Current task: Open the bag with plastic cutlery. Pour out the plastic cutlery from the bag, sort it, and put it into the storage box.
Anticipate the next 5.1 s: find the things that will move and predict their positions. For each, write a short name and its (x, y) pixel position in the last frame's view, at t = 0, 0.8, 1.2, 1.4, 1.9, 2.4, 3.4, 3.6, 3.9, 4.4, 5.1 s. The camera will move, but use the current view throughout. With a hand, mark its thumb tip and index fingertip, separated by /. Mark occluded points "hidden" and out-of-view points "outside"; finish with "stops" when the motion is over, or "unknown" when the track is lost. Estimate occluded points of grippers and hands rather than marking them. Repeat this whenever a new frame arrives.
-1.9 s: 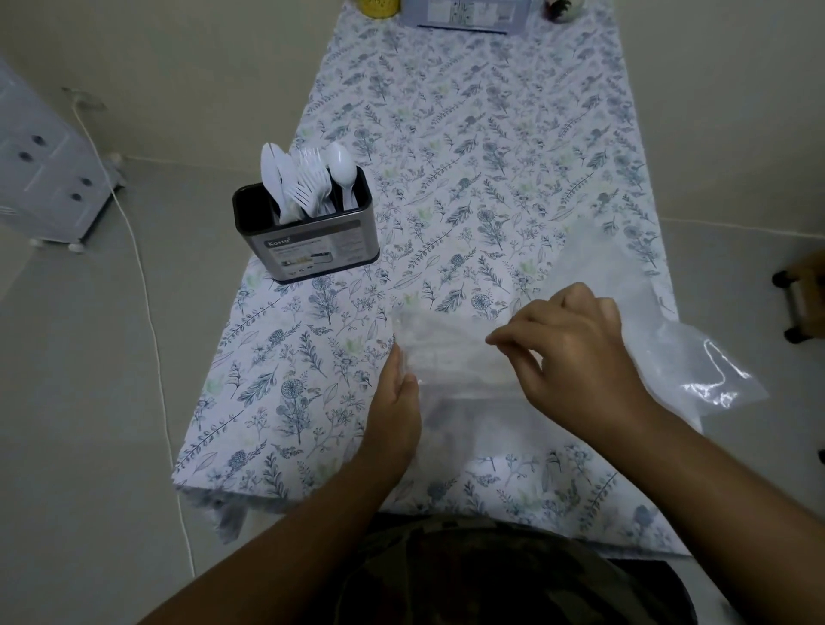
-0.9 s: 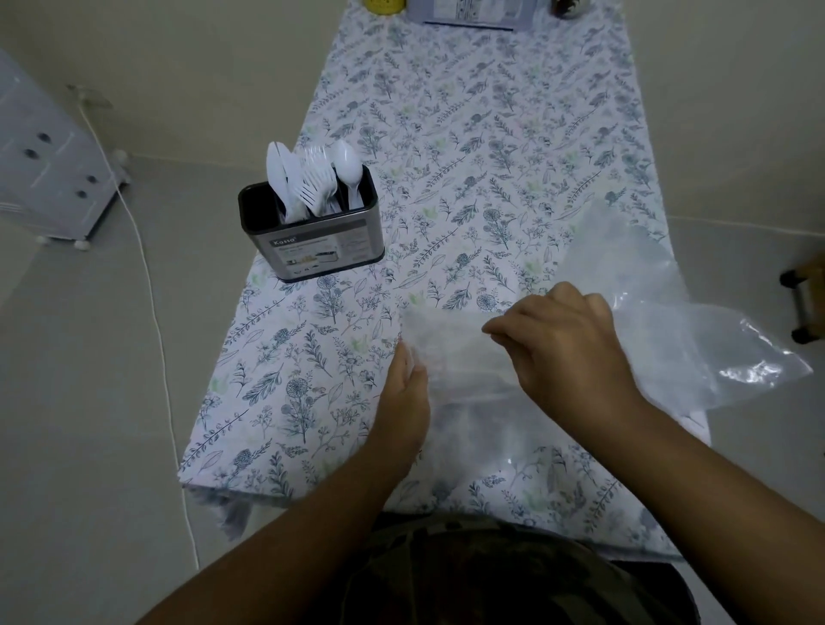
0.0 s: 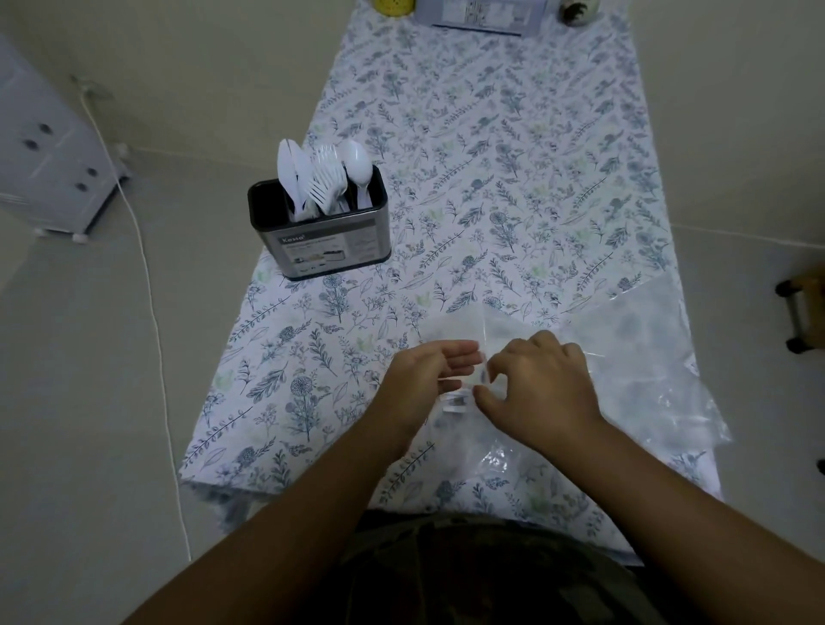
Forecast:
clear plastic bag: (586, 367) (583, 371) (588, 368) (587, 366) (569, 353) (526, 337) (517, 358) stops
bunch of white plastic spoons: hidden hidden hidden hidden (387, 378) (373, 342) (387, 329) (387, 329) (387, 329) (367, 343) (329, 330)
left hand: (440, 368)/(473, 350) (492, 398)/(479, 356) (497, 383)/(491, 358) (500, 391)/(488, 367) (389, 415)/(369, 416) (392, 383)/(354, 375) (468, 322)/(468, 284) (463, 317)/(470, 284) (376, 369)/(358, 353) (369, 378)/(355, 372) (386, 343)/(374, 346)
right hand: (467, 381)/(486, 381) (511, 362)/(508, 377) (520, 353)/(517, 370) (524, 354)/(521, 369) (494, 389)/(493, 361) (489, 455)/(486, 432) (492, 449)/(481, 404) (494, 448)/(482, 409) (459, 426)/(450, 366) (444, 409)/(435, 377) (444, 398)/(433, 376)

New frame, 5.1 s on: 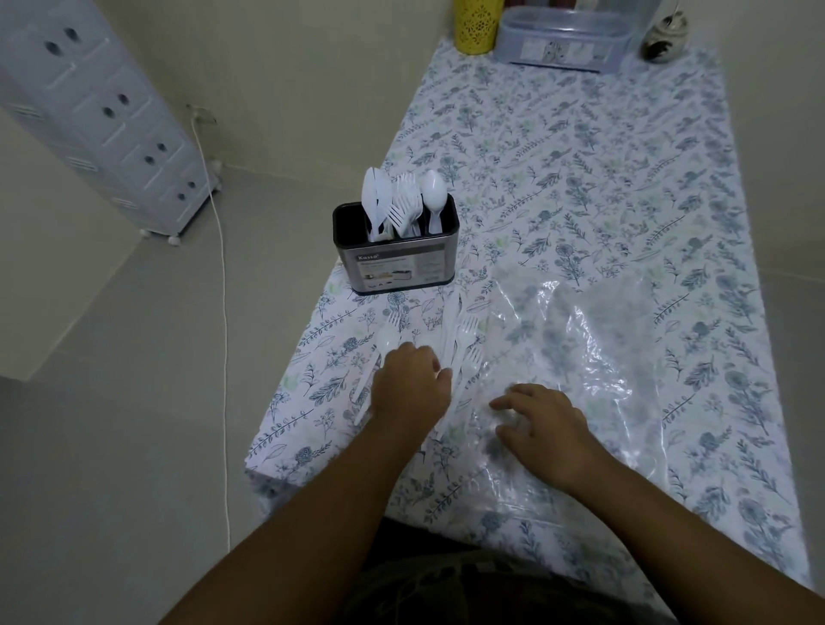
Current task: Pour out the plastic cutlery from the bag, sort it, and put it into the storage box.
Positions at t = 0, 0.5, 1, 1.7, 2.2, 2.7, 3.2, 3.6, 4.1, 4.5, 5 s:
bunch of white plastic knives: hidden hidden (483, 317) (530, 393) (523, 407) (514, 411) (510, 404) (516, 420) (515, 407) (509, 417) (506, 421)
bunch of white plastic spoons: (400, 345) hidden hidden (400, 367) stops
left hand: (445, 363)/(433, 365) (453, 318)/(442, 316) (481, 257)/(475, 262) (405, 398)/(401, 388) (438, 399)/(428, 400) (439, 418)/(424, 422) (485, 430)/(484, 441) (410, 408)/(399, 405) (432, 417)/(428, 424) (449, 412)/(440, 404) (383, 381)/(385, 379)
right hand: (499, 425)/(489, 401) (509, 437)/(500, 417) (506, 353)/(521, 320) (520, 401)/(509, 395) (513, 401)/(498, 406) (506, 412)/(491, 415) (491, 392)/(478, 406) (496, 417)/(493, 422) (493, 415)/(485, 403) (486, 415)/(475, 426) (483, 424)/(478, 431)

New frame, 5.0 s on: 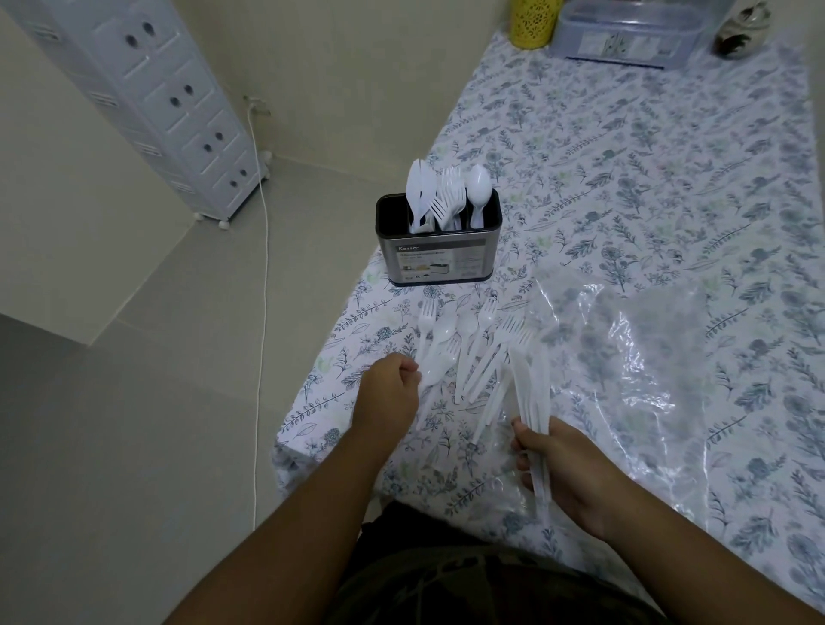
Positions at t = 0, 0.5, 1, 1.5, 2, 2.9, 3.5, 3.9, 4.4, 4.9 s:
bunch of white plastic knives: (536, 423) (551, 419) (617, 433) (617, 441) (596, 444) (574, 432) (561, 428) (566, 424) (551, 404) (561, 403)
bunch of white plastic spoons: (438, 358) (412, 356) (438, 357) (436, 372) (425, 369) (435, 352) (447, 352) (436, 380) stops
left hand: (413, 372)/(415, 370) (432, 400)/(426, 357) (497, 433)/(477, 368) (495, 433)/(474, 370) (472, 440)/(453, 387) (452, 388)/(425, 348) (486, 420)/(458, 370) (512, 397)/(491, 360) (544, 403)/(550, 391) (558, 414)/(569, 398)
right hand: (512, 423)/(506, 430) (530, 428)/(521, 419) (593, 427)/(592, 439) (594, 438)/(593, 440) (570, 448)/(567, 451) (569, 429)/(545, 424) (555, 429)/(542, 418) (559, 430)/(547, 408) (549, 407)/(519, 406) (562, 418)/(544, 408)

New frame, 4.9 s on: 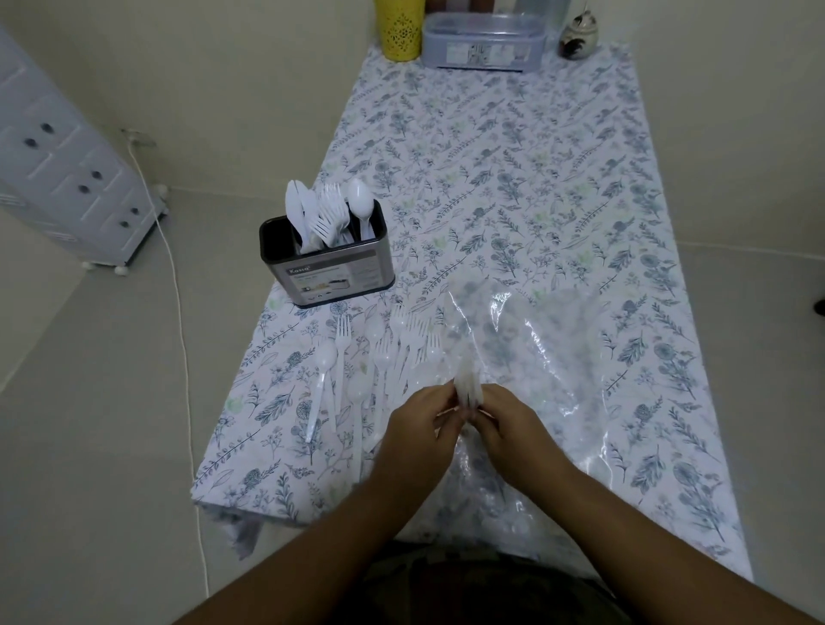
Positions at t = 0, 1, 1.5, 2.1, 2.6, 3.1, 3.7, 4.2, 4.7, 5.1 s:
bunch of white plastic knives: (468, 393) (248, 153) (273, 222) (271, 233) stops
bunch of white plastic forks: (405, 358) (405, 358) (405, 358) (405, 358) (405, 358) (435, 399) (464, 410) (457, 416) (482, 421) (487, 424)
left hand: (461, 405)/(468, 388) (227, 179)/(228, 150) (258, 234)/(256, 216) (283, 310)/(280, 308) (340, 371)/(331, 375) (339, 398)/(332, 400) (334, 383)/(319, 391) (406, 401)/(410, 403) (401, 405)/(392, 397) (417, 393)/(402, 393)
right hand: (468, 408)/(451, 402) (225, 180)/(239, 175) (248, 237)/(277, 226) (319, 279)/(319, 272) (408, 399)/(403, 407) (420, 388)/(406, 393) (444, 394)/(426, 401) (434, 387)/(426, 396) (465, 406)/(448, 415) (471, 404)/(462, 422)

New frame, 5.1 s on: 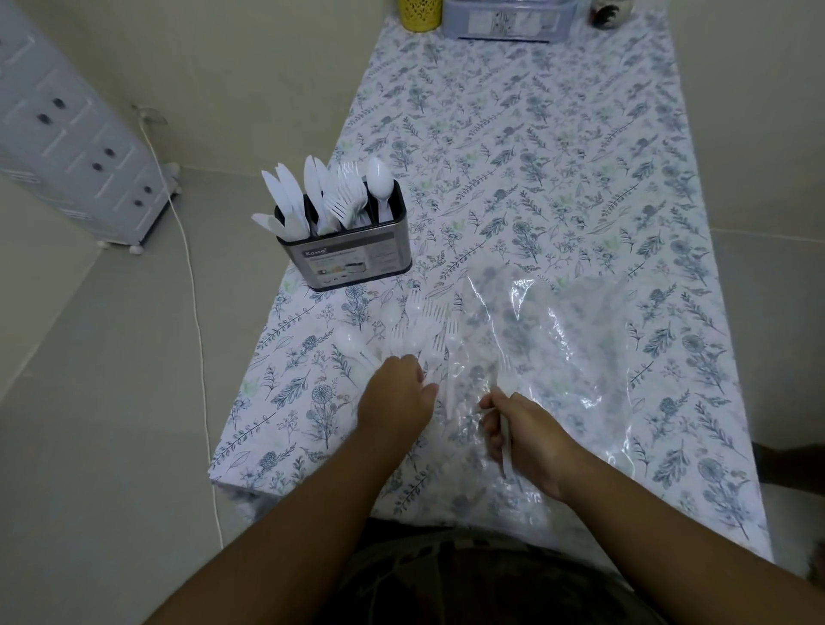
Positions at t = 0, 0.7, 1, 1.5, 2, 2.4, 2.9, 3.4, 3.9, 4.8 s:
bunch of white plastic forks: (504, 412) (488, 410) (532, 409) (506, 409) (469, 412) (476, 411) (470, 415) (478, 406) (474, 391) (488, 409)
left hand: (434, 380)/(420, 380) (463, 392)/(467, 395) (452, 339)/(441, 339) (479, 360)/(468, 360) (472, 388)/(468, 381) (474, 389)/(471, 388) (475, 394)/(460, 395) (477, 388)/(463, 387) (448, 360)/(436, 361) (429, 361)/(416, 356)
right hand: (490, 393)/(480, 411) (474, 394)/(472, 410) (518, 405)/(513, 410) (497, 393)/(486, 398) (472, 394)/(455, 416) (473, 406)/(466, 423) (470, 402)/(455, 422) (477, 393)/(467, 417) (514, 367)/(492, 362) (480, 413)/(479, 421)

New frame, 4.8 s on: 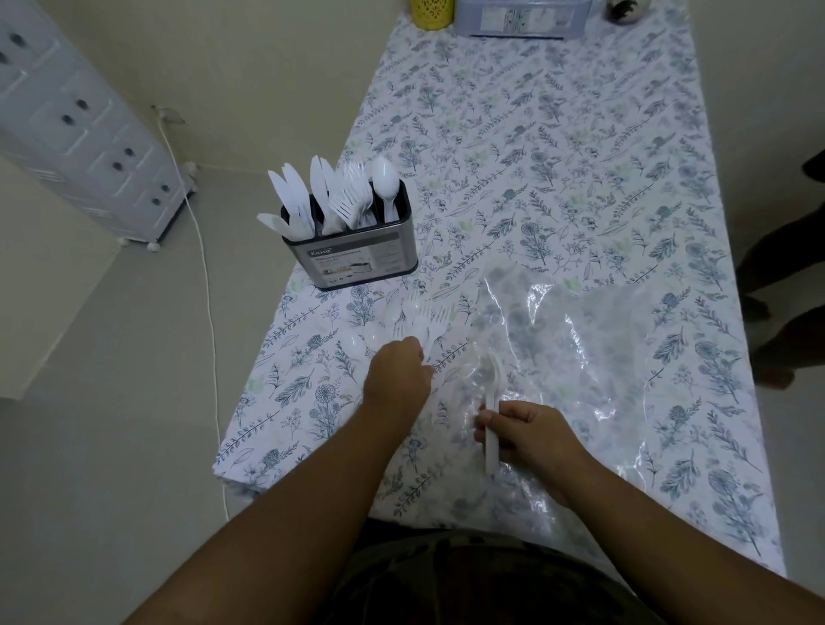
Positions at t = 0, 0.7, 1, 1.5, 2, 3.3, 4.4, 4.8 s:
bunch of white plastic forks: (491, 412) (483, 397) (489, 408) (489, 410) (475, 393) (475, 376) (477, 422) (483, 432)
left hand: (432, 362)/(420, 358) (472, 400)/(476, 390) (427, 372)/(429, 362) (408, 361)/(394, 364) (459, 407)/(458, 399) (467, 336)/(463, 342) (401, 346)/(385, 341) (416, 319)/(412, 327)
right hand: (482, 416)/(481, 425) (476, 396)/(479, 410) (479, 415)/(480, 426) (480, 416)/(480, 427) (468, 396)/(469, 411) (471, 371)/(493, 386) (464, 426)/(503, 429) (470, 437)/(484, 448)

